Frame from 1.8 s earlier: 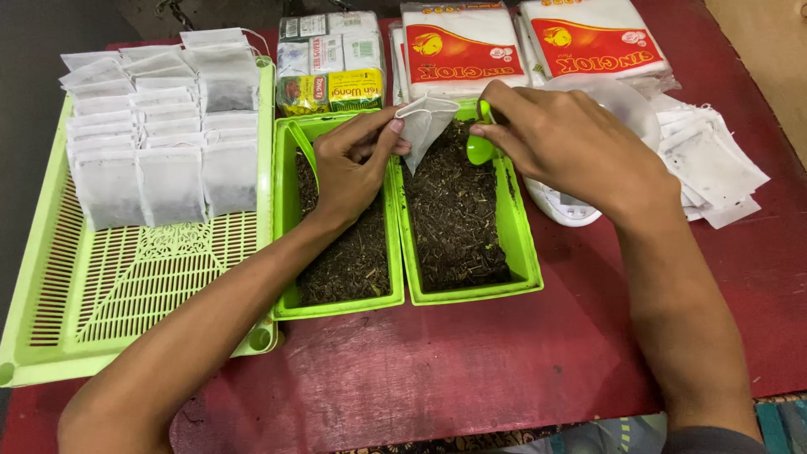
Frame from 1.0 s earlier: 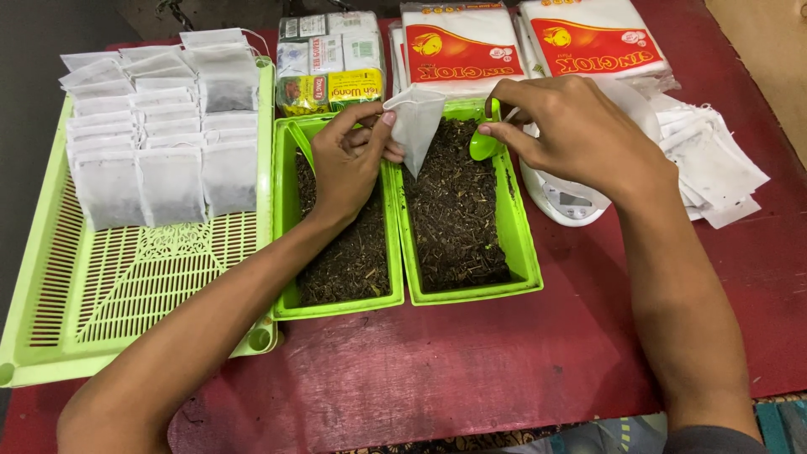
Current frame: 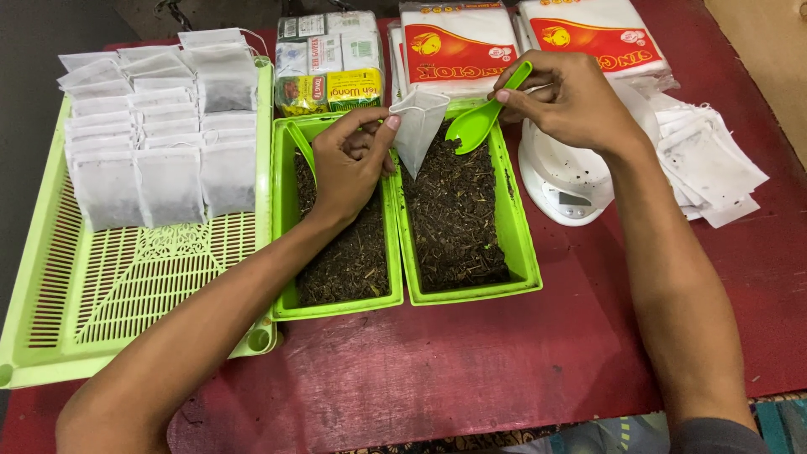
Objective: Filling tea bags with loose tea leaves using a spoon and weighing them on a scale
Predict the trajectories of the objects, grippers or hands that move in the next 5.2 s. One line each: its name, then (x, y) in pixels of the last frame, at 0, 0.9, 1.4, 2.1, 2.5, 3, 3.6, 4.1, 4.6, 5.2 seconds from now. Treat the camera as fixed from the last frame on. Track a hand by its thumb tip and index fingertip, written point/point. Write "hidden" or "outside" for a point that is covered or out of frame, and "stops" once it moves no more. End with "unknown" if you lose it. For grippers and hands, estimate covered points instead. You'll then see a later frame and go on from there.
white drawstring tea bag: (419, 127) (422, 135) (438, 164) (432, 147) (419, 117) (410, 118) (414, 126) stops
green plastic spoon: (489, 111) (518, 92) (515, 107) (472, 104) (486, 71) (485, 110) (492, 104) (493, 107) stops
left hand: (397, 124)/(396, 119) (406, 129)/(404, 121) (428, 160)/(430, 142) (417, 137)/(419, 127) (391, 120)/(392, 106) (387, 113)/(388, 104) (392, 119)/(395, 109) stops
right hand: (497, 95)/(498, 93) (546, 54)/(539, 46) (531, 61)/(533, 60) (486, 128)/(482, 110) (494, 90)/(503, 62) (488, 114)/(488, 94) (498, 91)/(503, 88) (503, 92)/(503, 93) (498, 99)/(500, 99) (502, 95)/(506, 95)

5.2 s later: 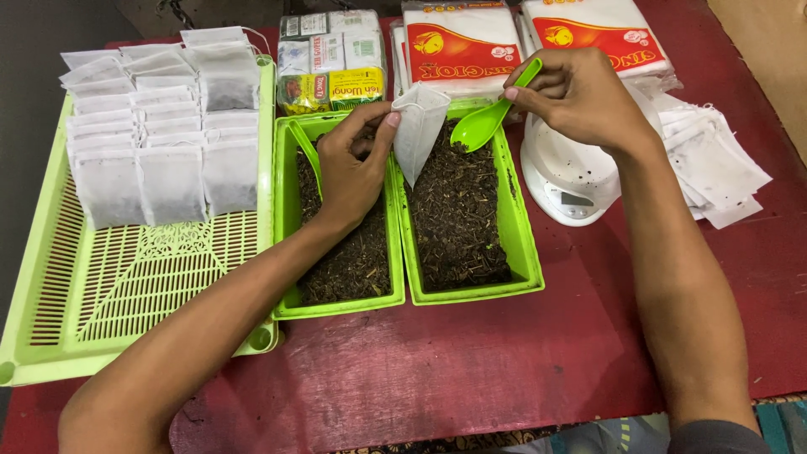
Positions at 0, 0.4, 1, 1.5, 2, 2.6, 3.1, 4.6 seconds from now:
white drawstring tea bag: (419, 129) (419, 129) (420, 128) (420, 143) (410, 133) (425, 147) (431, 123) (414, 118)
green plastic spoon: (496, 112) (498, 118) (517, 62) (476, 79) (495, 84) (471, 140) (467, 165) (467, 165)
left hand: (397, 120)/(398, 111) (397, 119)/(398, 111) (399, 121)/(398, 111) (397, 119)/(396, 109) (383, 113)/(389, 106) (406, 128)/(417, 116) (394, 118)/(407, 102) (421, 140)/(415, 117)
right hand: (504, 94)/(508, 95) (505, 99)/(508, 98) (536, 41)/(542, 31) (491, 94)/(502, 68) (503, 75)/(506, 66) (462, 130)/(453, 69) (455, 130)/(449, 125) (433, 158)/(419, 130)

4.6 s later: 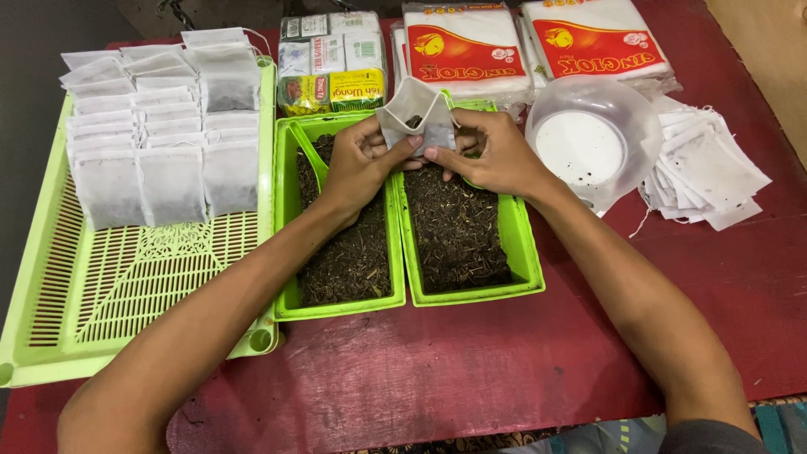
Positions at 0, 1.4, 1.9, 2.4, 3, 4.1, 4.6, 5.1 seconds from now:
white drawstring tea bag: (416, 119) (431, 102) (435, 105) (433, 101) (417, 106) (421, 112) (424, 123) (428, 114)
left hand: (422, 141)/(417, 117) (425, 141)/(427, 131) (428, 149)/(422, 134) (430, 146)/(421, 144) (431, 150)/(426, 131) (421, 137)/(422, 124) (425, 145)/(421, 126) (421, 137)/(421, 133)
right hand: (434, 159)/(420, 131) (451, 120)/(437, 112) (444, 160)/(435, 128) (439, 153)/(429, 121) (440, 144)/(434, 134) (448, 132)/(443, 128) (433, 164)/(427, 120) (434, 161)/(425, 123)

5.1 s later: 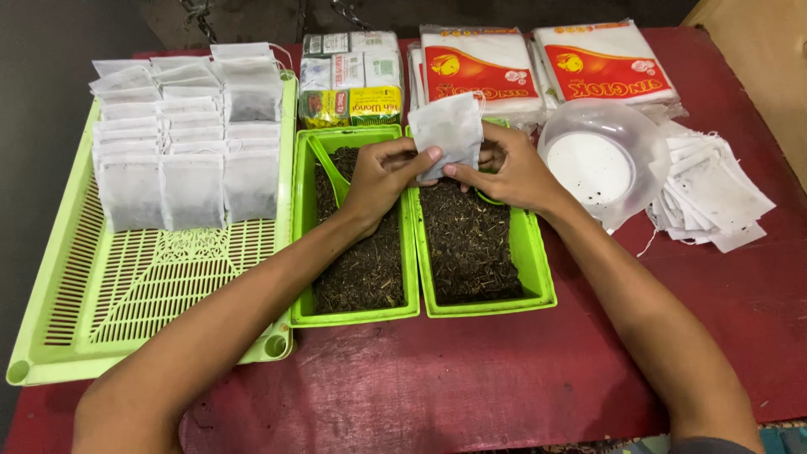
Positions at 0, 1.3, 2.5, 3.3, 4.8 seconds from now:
left hand: (441, 154)/(440, 149) (438, 163)/(433, 142) (427, 139)/(431, 132) (444, 156)/(436, 143) (438, 144)/(436, 143)
right hand: (452, 177)/(445, 140) (456, 176)/(447, 146) (465, 146)/(449, 146) (454, 163)/(469, 127) (456, 158)/(446, 141)

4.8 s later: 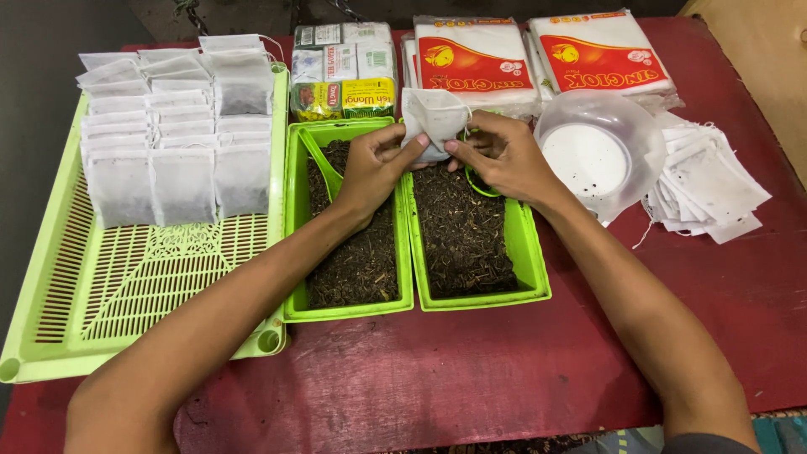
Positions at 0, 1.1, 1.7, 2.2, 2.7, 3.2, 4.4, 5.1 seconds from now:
white drawstring tea bag: (434, 124) (440, 135) (440, 128) (441, 139) (425, 147) (430, 129) (433, 121) (436, 136)
left hand: (431, 136)/(429, 135) (439, 153)/(434, 139) (433, 152)/(426, 136) (435, 158)/(430, 141) (436, 161)/(424, 135) (423, 129)/(426, 125) (428, 138)/(424, 121) (430, 139)/(426, 123)
right hand: (449, 150)/(439, 133) (454, 156)/(449, 145) (459, 156)/(445, 147) (459, 158)/(448, 142) (453, 160)/(447, 132) (460, 141)/(450, 134) (448, 151)/(451, 128) (452, 149)/(458, 140)

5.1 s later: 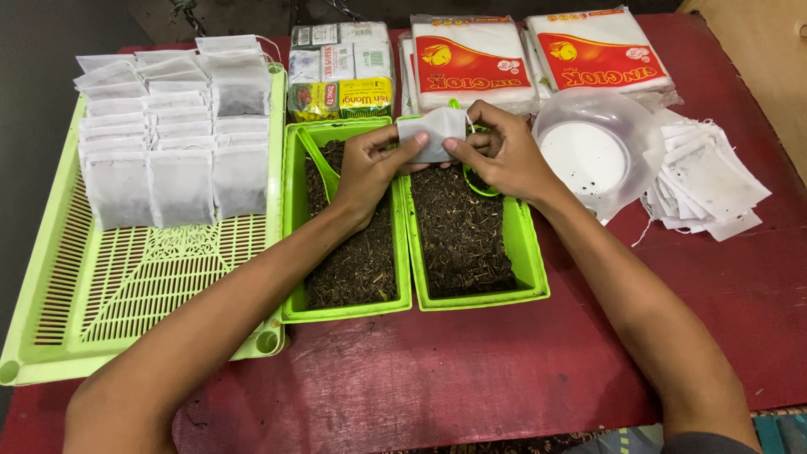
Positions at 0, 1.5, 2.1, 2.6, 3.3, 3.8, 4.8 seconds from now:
white drawstring tea bag: (432, 135) (445, 125) (437, 124) (444, 148) (435, 138) (436, 128) (447, 147)
left hand: (427, 138)/(423, 122) (440, 155)/(432, 130) (422, 146)/(420, 132) (429, 163)/(428, 136) (423, 134)/(420, 141) (427, 141)/(425, 137) (431, 152)/(428, 141)
right hand: (449, 148)/(455, 139) (446, 145)/(449, 164) (453, 140)/(442, 144) (449, 156)/(433, 138) (460, 144)/(450, 138) (448, 147)/(434, 131) (439, 162)/(455, 142)

